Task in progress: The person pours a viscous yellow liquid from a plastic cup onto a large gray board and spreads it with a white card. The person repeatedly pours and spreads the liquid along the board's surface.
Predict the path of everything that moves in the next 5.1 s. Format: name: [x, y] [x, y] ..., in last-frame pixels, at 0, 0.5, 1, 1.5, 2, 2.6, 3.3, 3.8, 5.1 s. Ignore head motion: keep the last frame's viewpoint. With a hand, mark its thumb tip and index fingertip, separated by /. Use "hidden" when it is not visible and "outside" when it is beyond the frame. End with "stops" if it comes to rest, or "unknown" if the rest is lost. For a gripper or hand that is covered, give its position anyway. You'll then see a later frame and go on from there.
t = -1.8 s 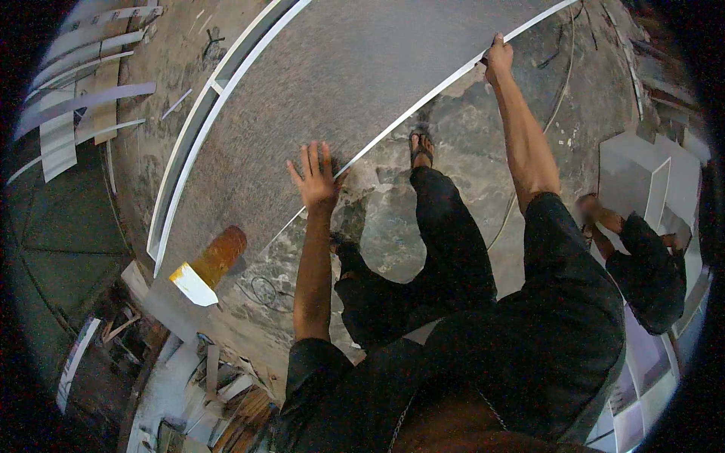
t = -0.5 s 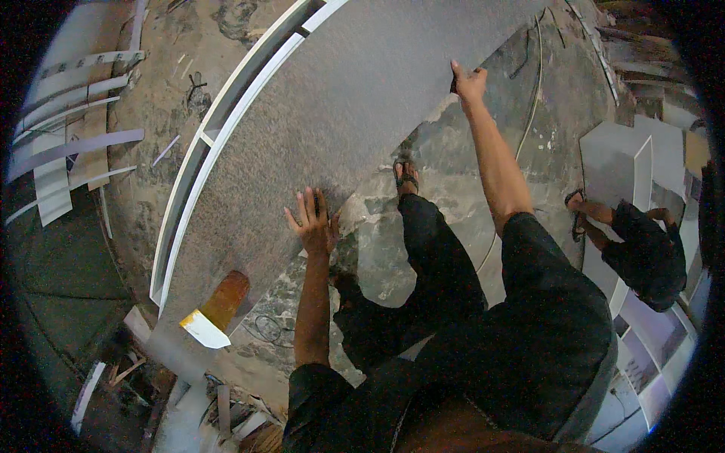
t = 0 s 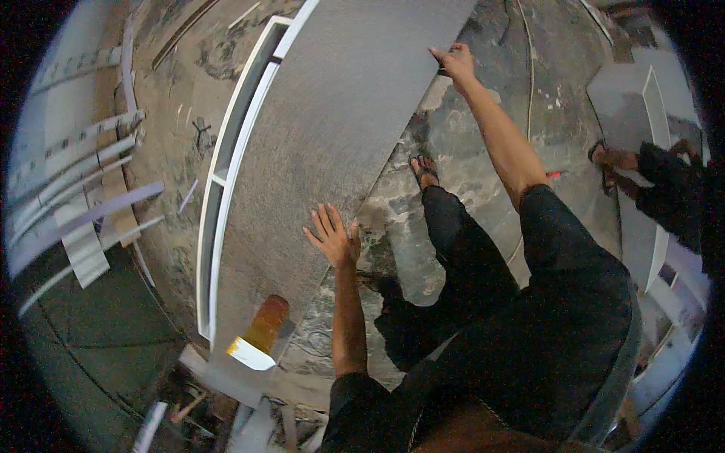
long gray wood-grain laminate sheet: [334, 130] [327, 122] [311, 152] stops
plastic cup of yellow glue: [267, 323] [267, 323] [267, 323] [267, 323] [287, 317] [302, 315] [278, 413] outside outside
white spreader card with yellow edge: [250, 354] [250, 354] [250, 354] [250, 354] [253, 336] [288, 256] [199, 392] [205, 442] [200, 418]
left hand: [356, 219]/[329, 204] [348, 221]/[322, 206] [353, 217]/[328, 200] [353, 331]/[348, 330] [295, 288]/[277, 288] [334, 302]/[296, 289] [313, 397]/[274, 389] [295, 449]/[267, 447] outside/[258, 450]
right hand: [430, 50]/[450, 47] [422, 48]/[448, 48] [423, 126]/[424, 100] [426, 175]/[413, 157] [286, 333]/[256, 341] [313, 268]/[318, 252] [174, 395]/[139, 356] [181, 447]/[162, 431] outside

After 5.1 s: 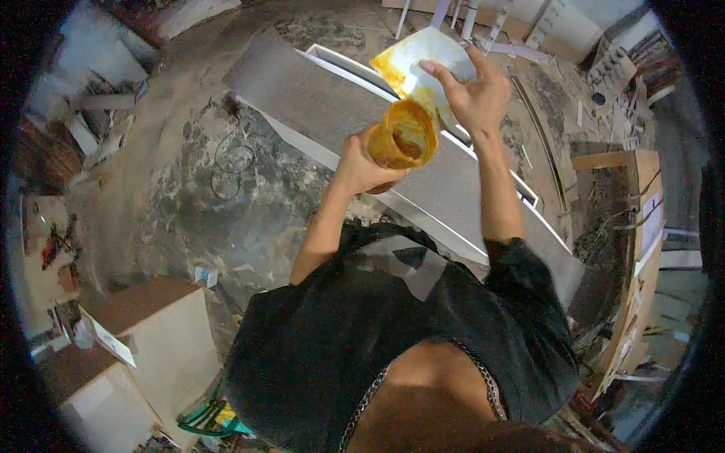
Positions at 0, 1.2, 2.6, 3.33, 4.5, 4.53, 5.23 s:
long gray wood-grain laminate sheet: [436, 176] [436, 176] [436, 176] [320, 30] [351, 20] [352, 21] [340, 30]
plastic cup of yellow glue: [402, 138] [203, 160] [208, 185] hidden hidden hidden hidden
white spreader card with yellow edge: [423, 68] [237, 162] [197, 197] hidden hidden hidden hidden
left hand: [410, 167]/[399, 132] [201, 150]/[199, 149] [214, 220]/[214, 218] [308, 17]/[319, 12] outside outside outside
right hand: [426, 66]/[461, 51] [194, 148]/[180, 140] [252, 135]/[261, 120] [311, 43]/[319, 49] [312, 77]/[330, 86] [313, 80]/[330, 89] [295, 110]/[307, 109]

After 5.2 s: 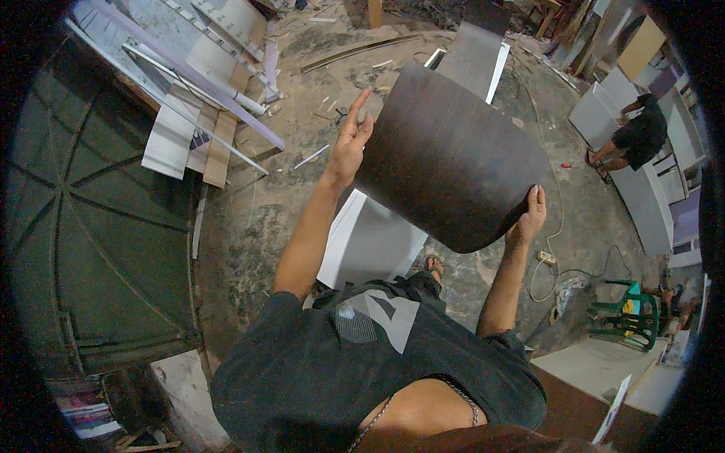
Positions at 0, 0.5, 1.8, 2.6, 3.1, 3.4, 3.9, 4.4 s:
long gray wood-grain laminate sheet: [451, 142] [423, 182] [399, 189] [423, 171] [420, 167] [426, 167] [408, 186] [384, 230]
left hand: [369, 118]/[369, 95] [328, 173]/[331, 153] [275, 321]/[284, 309] [280, 319]/[286, 308] [277, 317]/[284, 308] [277, 315]/[283, 308] [294, 326]/[299, 320] [300, 320]/[293, 321]
right hand: [535, 188]/[529, 179] [463, 267]/[473, 251] [425, 243]/[433, 247] [428, 240]/[436, 242] [423, 240]/[432, 235] [425, 239]/[435, 236] [427, 237]/[434, 236] [389, 308]/[394, 308]

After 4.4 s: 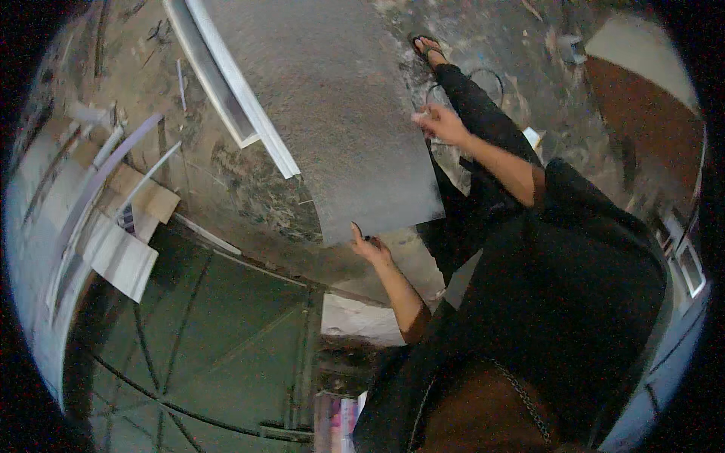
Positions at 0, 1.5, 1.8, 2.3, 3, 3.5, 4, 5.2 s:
long gray wood-grain laminate sheet: [306, 45] [271, 26] [270, 26] [259, 24] [261, 22] [269, 16] [262, 21] [262, 25]
left hand: [347, 226]/[344, 227] [302, 186]/[274, 204] [328, 191]/[337, 184] [320, 186]/[332, 170] [324, 181]/[335, 166] [351, 169]/[359, 158] [346, 168]/[356, 156] [344, 165]/[354, 154]
right hand: [412, 116]/[416, 107] [401, 144]/[409, 137] [402, 148]/[410, 140] [397, 152]/[402, 149] [404, 155]/[407, 147] stops

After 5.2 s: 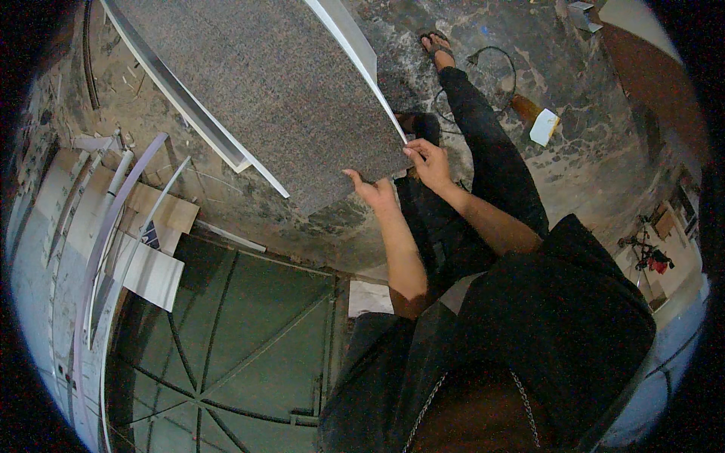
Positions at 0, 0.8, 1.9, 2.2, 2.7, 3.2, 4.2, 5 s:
long gray wood-grain laminate sheet: [227, 45] [229, 42] outside outside outside outside outside hidden
left hand: [343, 170]/[353, 155] [341, 165]/[351, 151] [372, 159]/[354, 158] [348, 160]/[348, 163] [353, 157]/[354, 159] [355, 157]/[338, 192] outside outside
right hand: [407, 150]/[407, 147] [405, 151]/[405, 144] [410, 154]/[410, 144] [405, 151]/[405, 142] [409, 149]/[410, 140] [367, 48]/[359, 27] unknown

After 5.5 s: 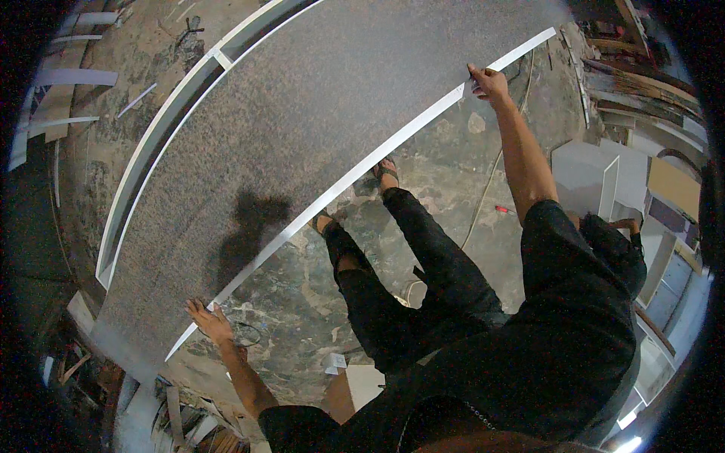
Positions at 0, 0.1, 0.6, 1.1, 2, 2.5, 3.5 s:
long gray wood-grain laminate sheet: [306, 125] [305, 125] [244, 160] [213, 180] [224, 170] [177, 241] [169, 289]
left hand: [214, 303]/[194, 300] [215, 304]/[194, 300] [223, 308]/[207, 307] [203, 267]/[196, 290] [201, 279]/[204, 296] [212, 265]/[213, 284] [220, 244]/[218, 259]
right hand: [467, 66]/[474, 79] [467, 67]/[474, 80] [455, 52]/[454, 53] [451, 61]/[456, 62] [468, 64]/[477, 61] [166, 292]/[148, 289] [161, 331]/[146, 342]

